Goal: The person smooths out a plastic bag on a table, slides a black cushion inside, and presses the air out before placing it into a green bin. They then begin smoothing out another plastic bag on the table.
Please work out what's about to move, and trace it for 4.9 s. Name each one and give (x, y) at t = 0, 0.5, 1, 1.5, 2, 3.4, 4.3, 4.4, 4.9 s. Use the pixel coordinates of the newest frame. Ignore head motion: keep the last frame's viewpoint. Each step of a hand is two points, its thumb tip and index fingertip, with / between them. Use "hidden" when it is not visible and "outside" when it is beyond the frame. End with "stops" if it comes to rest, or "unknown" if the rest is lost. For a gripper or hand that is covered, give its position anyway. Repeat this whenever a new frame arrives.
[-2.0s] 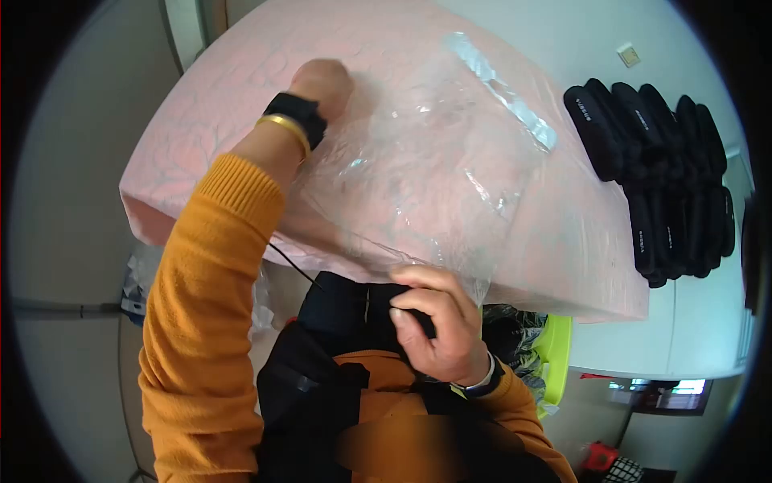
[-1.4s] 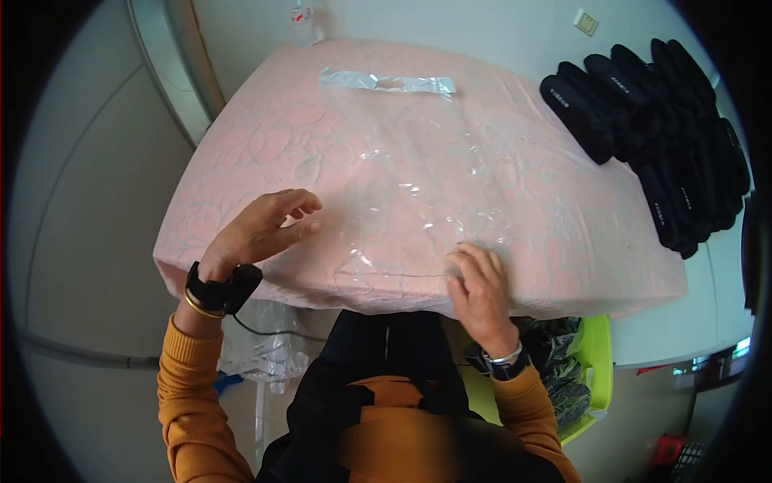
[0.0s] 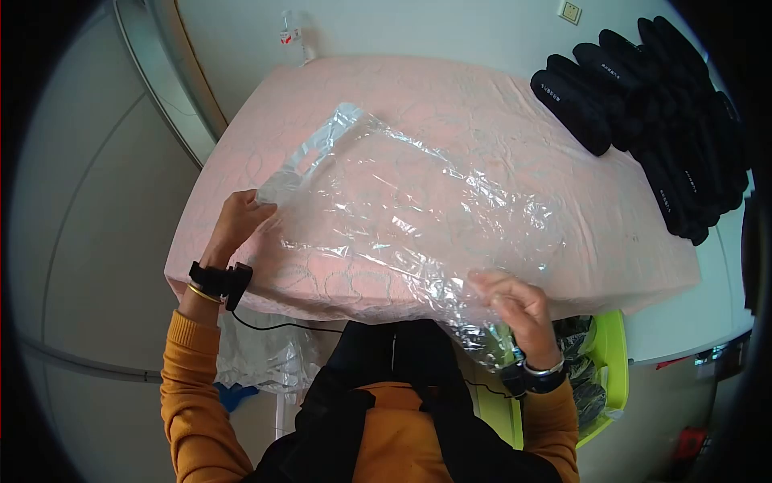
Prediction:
clear plastic bag with white handle strip: (413, 223) (386, 205) (405, 241) (401, 239) (401, 241) (402, 225) (420, 217) (420, 212) (396, 202)
left hand: (268, 203)/(262, 199) (266, 262)/(270, 250) (272, 266)/(267, 247) (284, 262)/(280, 247) (283, 264)/(280, 263) (277, 259)/(274, 259) (268, 254)/(268, 260) (269, 254)/(270, 260) (253, 268)/(257, 276)
right hand: (493, 302)/(483, 304) (534, 266)/(546, 244) (504, 231)/(491, 232) (477, 227)/(480, 232) (497, 191)/(485, 204) (471, 193)/(487, 188) (514, 216)/(517, 217) (513, 221)/(516, 220) (516, 200)/(517, 197)

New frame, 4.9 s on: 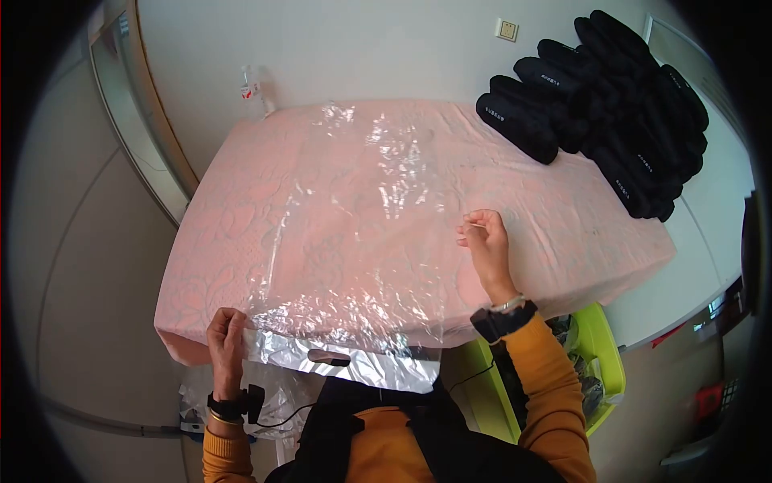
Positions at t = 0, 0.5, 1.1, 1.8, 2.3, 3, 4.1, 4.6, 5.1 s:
clear plastic bag with white handle strip: (356, 242) (339, 244) (344, 248) (344, 259) (338, 265) (325, 268) stops
left hand: (238, 314)/(242, 321) (252, 328)/(252, 335) (367, 348)/(363, 297) (333, 326)/(328, 292) (377, 330)/(384, 291) (343, 307)/(342, 266) (362, 336)/(368, 298) (358, 325)/(361, 310) (357, 331)/(367, 318)
right hand: (465, 223)/(466, 220) (395, 350)/(385, 313) (393, 346)/(371, 316) (391, 332)/(371, 308) (406, 344)/(390, 337) (392, 327)/(407, 275) stops

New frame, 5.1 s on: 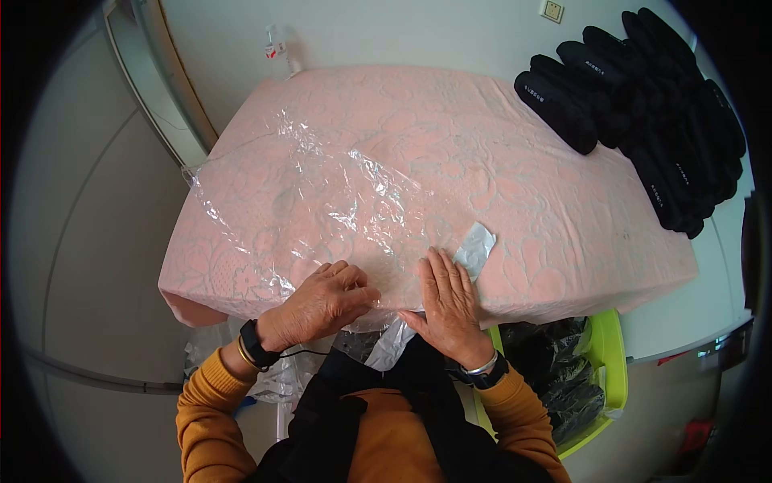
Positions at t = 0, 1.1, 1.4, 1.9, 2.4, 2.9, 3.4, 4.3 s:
left hand: (362, 311)/(374, 298) (363, 304)/(365, 293) (359, 300)/(361, 288) (354, 300)/(357, 268) (369, 313)/(371, 290) (365, 304)/(366, 293) stops

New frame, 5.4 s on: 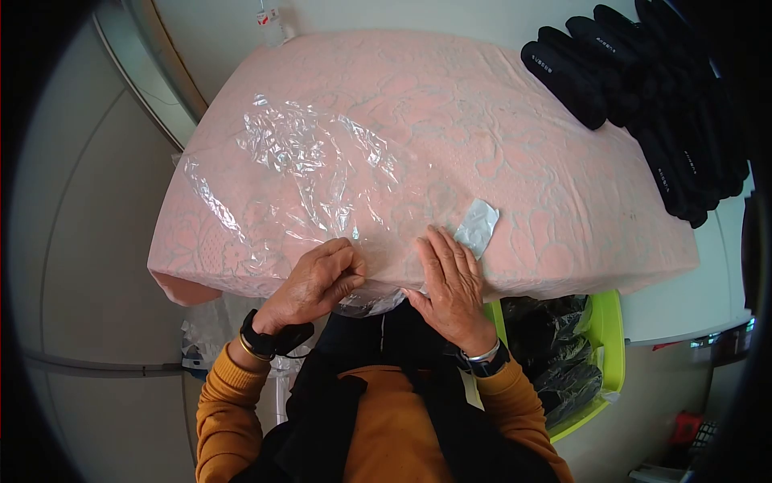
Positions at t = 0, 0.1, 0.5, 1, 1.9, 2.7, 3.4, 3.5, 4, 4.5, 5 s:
clear plastic bag with white handle strip: (326, 208) (326, 208) (330, 207) (332, 209) (334, 206) (356, 202) (334, 207) (334, 206) (326, 200) (360, 182) (394, 176)
left hand: (359, 281)/(352, 276) (360, 283)/(352, 278) (366, 289)/(357, 283) (367, 290)/(357, 283) (371, 285)/(370, 267) (370, 286)/(360, 243) (308, 261)/(289, 205) (275, 243)/(250, 200) (356, 302)/(340, 237) (325, 308)/(315, 253) (335, 294)/(340, 266)

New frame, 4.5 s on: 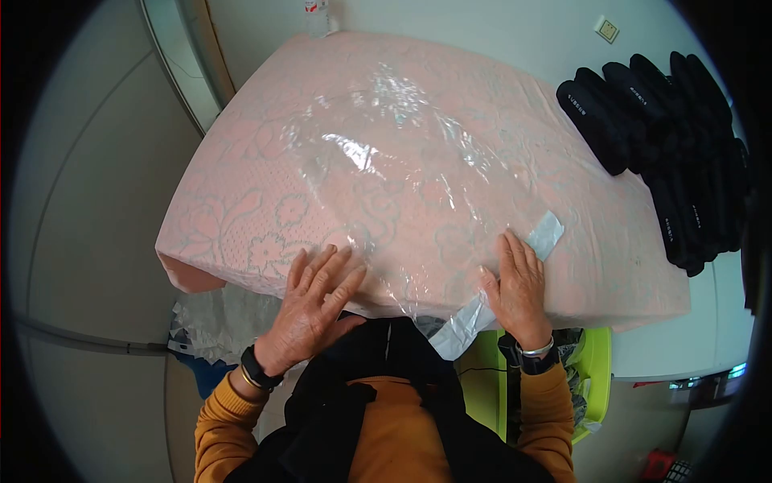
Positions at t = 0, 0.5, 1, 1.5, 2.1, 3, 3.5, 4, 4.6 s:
clear plastic bag with white handle strip: (413, 199) (449, 200) (470, 203) (476, 198) (481, 200) stops
left hand: (358, 321)/(361, 266) (371, 308)/(385, 283) (391, 319)/(408, 295) (395, 312)/(407, 291) (395, 309)/(407, 290) unknown
right hand: (485, 273)/(505, 238) (484, 300)/(494, 266) (489, 298)/(500, 261) (490, 285)/(501, 248) (493, 287)/(502, 251) unknown

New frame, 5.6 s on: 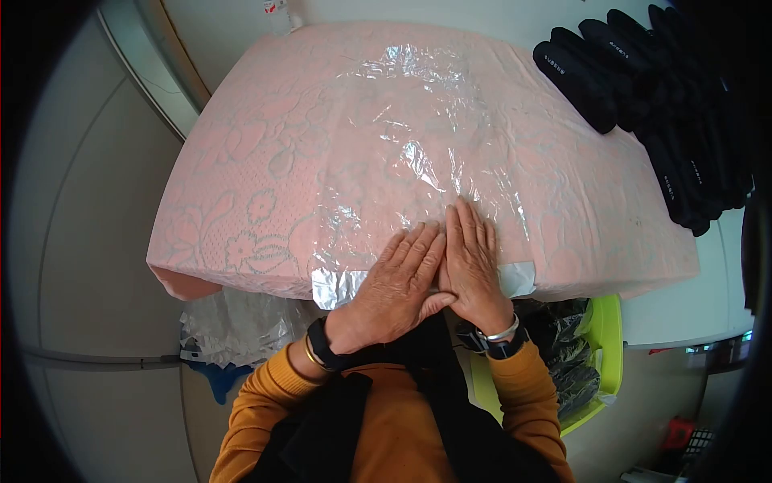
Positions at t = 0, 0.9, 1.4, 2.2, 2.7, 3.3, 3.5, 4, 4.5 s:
clear plastic bag with white handle strip: (416, 167) (406, 180) (451, 200) (457, 190) (456, 192) (439, 184) (431, 181) (433, 195) (436, 202)
left hand: (446, 301)/(441, 239) (408, 338)/(419, 273) (301, 275)/(312, 245) (329, 284)/(354, 271) (324, 279)/(349, 264) (295, 262)/(311, 245) (285, 258)/(296, 240) (319, 278)/(326, 256) (359, 254)/(349, 204)
right hand: (430, 258)/(455, 208) (420, 281)/(438, 223) (451, 305)/(476, 255) (410, 266)/(421, 212) (557, 233)/(574, 203) (545, 227)/(540, 231) (531, 232)/(530, 245) (529, 231)/(547, 201) (473, 243)/(495, 202)

